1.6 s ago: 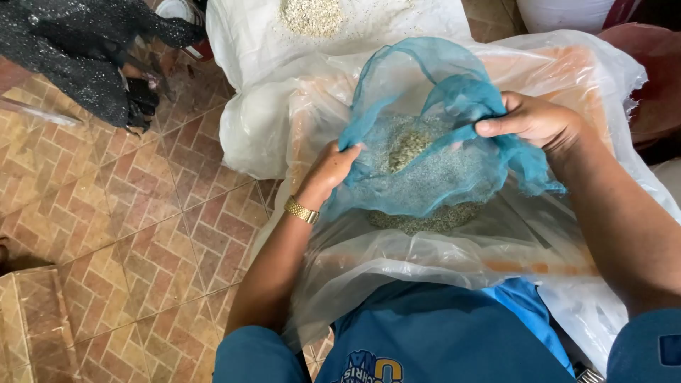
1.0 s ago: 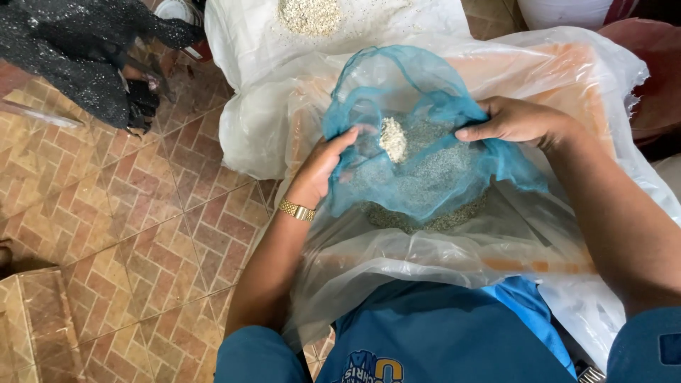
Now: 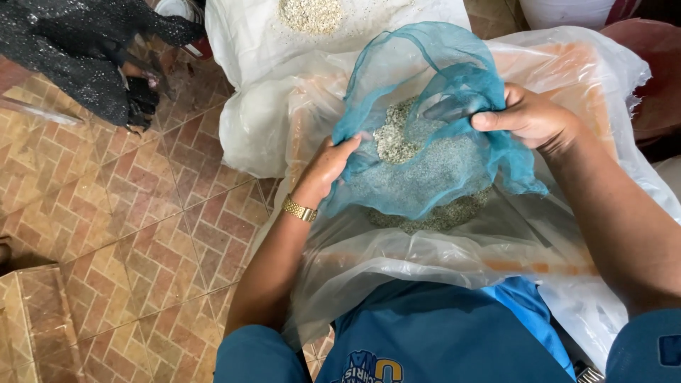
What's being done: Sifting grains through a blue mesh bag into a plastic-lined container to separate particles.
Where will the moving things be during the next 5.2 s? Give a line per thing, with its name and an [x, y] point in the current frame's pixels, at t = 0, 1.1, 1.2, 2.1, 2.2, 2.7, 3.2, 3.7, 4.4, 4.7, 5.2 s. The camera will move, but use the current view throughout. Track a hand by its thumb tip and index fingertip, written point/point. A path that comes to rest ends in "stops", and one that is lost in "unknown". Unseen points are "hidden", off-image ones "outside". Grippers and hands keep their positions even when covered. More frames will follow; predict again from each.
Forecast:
blue mesh bag with grains: [431, 126] [430, 128] [433, 126] [408, 136] [413, 136] [433, 125] [410, 133] [419, 130] [433, 127] [423, 131] [409, 139]
left hand: [364, 132]/[361, 141] [367, 139]/[356, 145] [362, 141]/[354, 145] [351, 119]/[372, 108] [354, 123]/[373, 115] [357, 136]/[367, 139] [346, 117]/[373, 112] [352, 123]/[371, 124] [359, 130]/[376, 136] [355, 123]/[376, 123] [354, 119]/[377, 110]
right hand: [473, 122]/[465, 115] [468, 125]/[463, 116] [474, 125]/[463, 112] [450, 145]/[446, 136] [451, 140]/[447, 131] [480, 125]/[448, 106] [456, 134]/[447, 128] [464, 124]/[448, 117] [478, 119]/[456, 109] [468, 126]/[453, 116] [455, 149]/[454, 139]

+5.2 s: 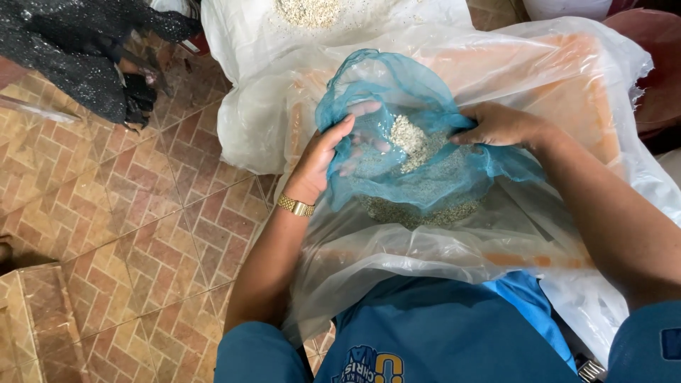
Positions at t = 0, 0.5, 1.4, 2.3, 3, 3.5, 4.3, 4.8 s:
blue mesh bag with grains: [409, 134] [423, 128] [416, 131] [409, 135] [407, 134] [409, 135] [436, 121] [421, 127]
left hand: [352, 115]/[375, 104] [360, 130]/[374, 132] [355, 119]/[378, 113] [358, 112]/[358, 114] [347, 110]/[366, 115] [346, 111]/[360, 109] [360, 132]/[369, 138] [355, 121]/[375, 123]
right hand: [455, 144]/[454, 134] [463, 127]/[454, 122] [463, 129]/[463, 128] [460, 138]/[459, 129] [457, 137]/[463, 137] [459, 139]/[462, 136] [486, 107]/[472, 105] [461, 121]/[450, 113]

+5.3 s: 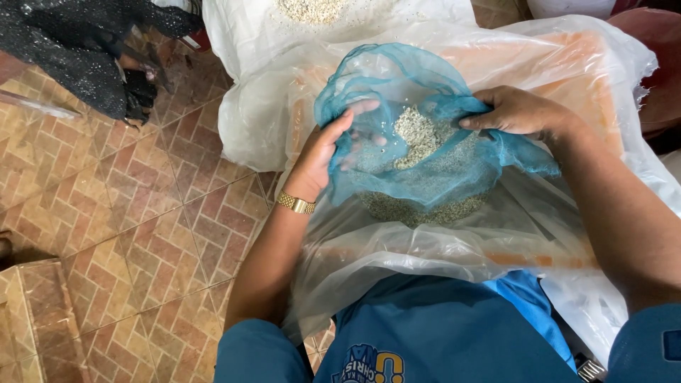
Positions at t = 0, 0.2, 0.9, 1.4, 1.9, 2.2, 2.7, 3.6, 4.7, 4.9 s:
blue mesh bag with grains: [413, 130] [420, 130] [434, 149] [448, 152] stops
left hand: [352, 111]/[378, 106] [362, 121]/[382, 118] [384, 162]/[384, 167] [380, 166]/[381, 165] [373, 159]/[374, 159] [372, 159]/[367, 159] [377, 153]/[373, 158] [375, 153]/[369, 154] [374, 154]/[370, 159] [377, 152]/[373, 159]
right hand: [463, 127]/[455, 121] [471, 127]/[466, 129] [442, 139]/[439, 136] [427, 155]/[426, 148] [422, 142]/[425, 137] [422, 139]/[434, 138] [408, 182]/[411, 172] [417, 163]/[418, 161] [416, 155]/[419, 151] [422, 141]/[437, 137]

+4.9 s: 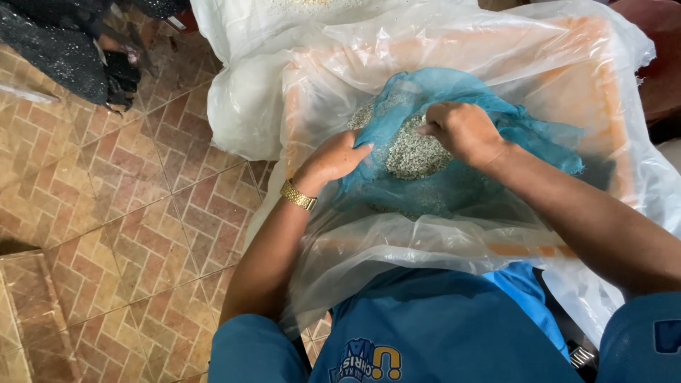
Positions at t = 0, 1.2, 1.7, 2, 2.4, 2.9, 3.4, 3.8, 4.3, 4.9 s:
right hand: [421, 130]/[436, 126] [432, 154]/[435, 141] [420, 133]/[428, 128] [418, 132]/[437, 129] [416, 152]/[414, 141] [408, 155]/[412, 144] [407, 148]/[420, 139] [418, 138]/[422, 133] [401, 163]/[406, 159] [410, 134]/[424, 132]

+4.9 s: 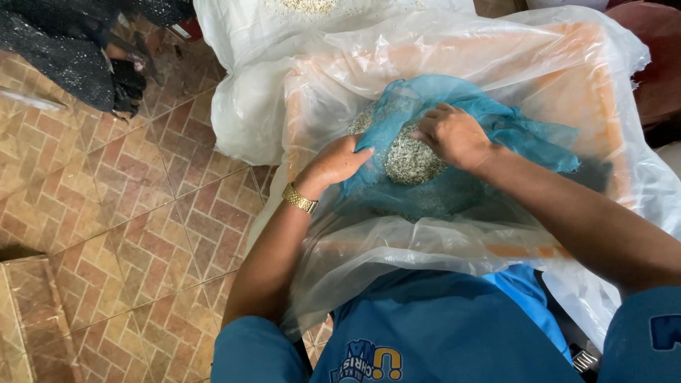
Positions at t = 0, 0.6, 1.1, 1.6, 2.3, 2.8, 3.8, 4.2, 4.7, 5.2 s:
blue mesh bag with grains: [444, 145] [442, 145] [441, 144] [433, 143] [440, 125] [442, 134] [447, 139] stops
left hand: [375, 149]/[371, 147] [371, 149]/[366, 152] [380, 146]/[373, 147] [372, 141]/[380, 136] [364, 129]/[367, 119] [371, 140]/[376, 126] [386, 149]/[381, 141] [387, 150]/[381, 146] [375, 147]/[374, 137] [381, 153]/[377, 139]
right hand: [411, 137]/[425, 136] [425, 135]/[420, 130] [439, 133]/[431, 131] [462, 118]/[483, 83] [491, 84]/[498, 77] [491, 110]/[507, 92] [427, 129]/[434, 128] [432, 124]/[440, 122] [428, 140]/[416, 123] [407, 159]/[402, 146]

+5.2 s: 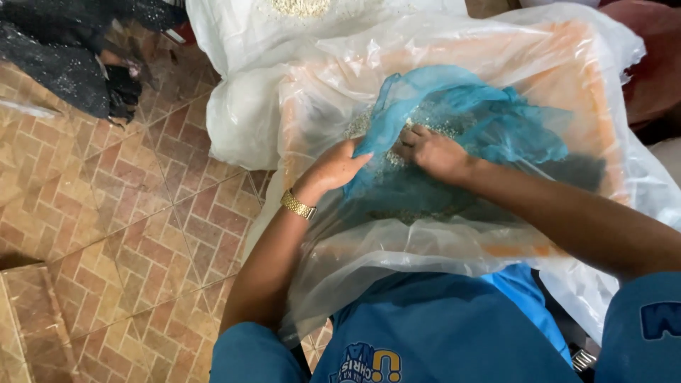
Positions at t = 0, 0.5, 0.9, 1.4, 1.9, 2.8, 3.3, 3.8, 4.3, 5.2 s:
right hand: [402, 161]/[398, 148] [423, 123]/[423, 120] [428, 118]/[427, 114] [427, 112]/[433, 110] [417, 141]/[424, 129] [429, 119]/[432, 117] [430, 117]/[435, 115] [410, 162]/[418, 140] [428, 122]/[432, 117] [433, 112]/[440, 109]

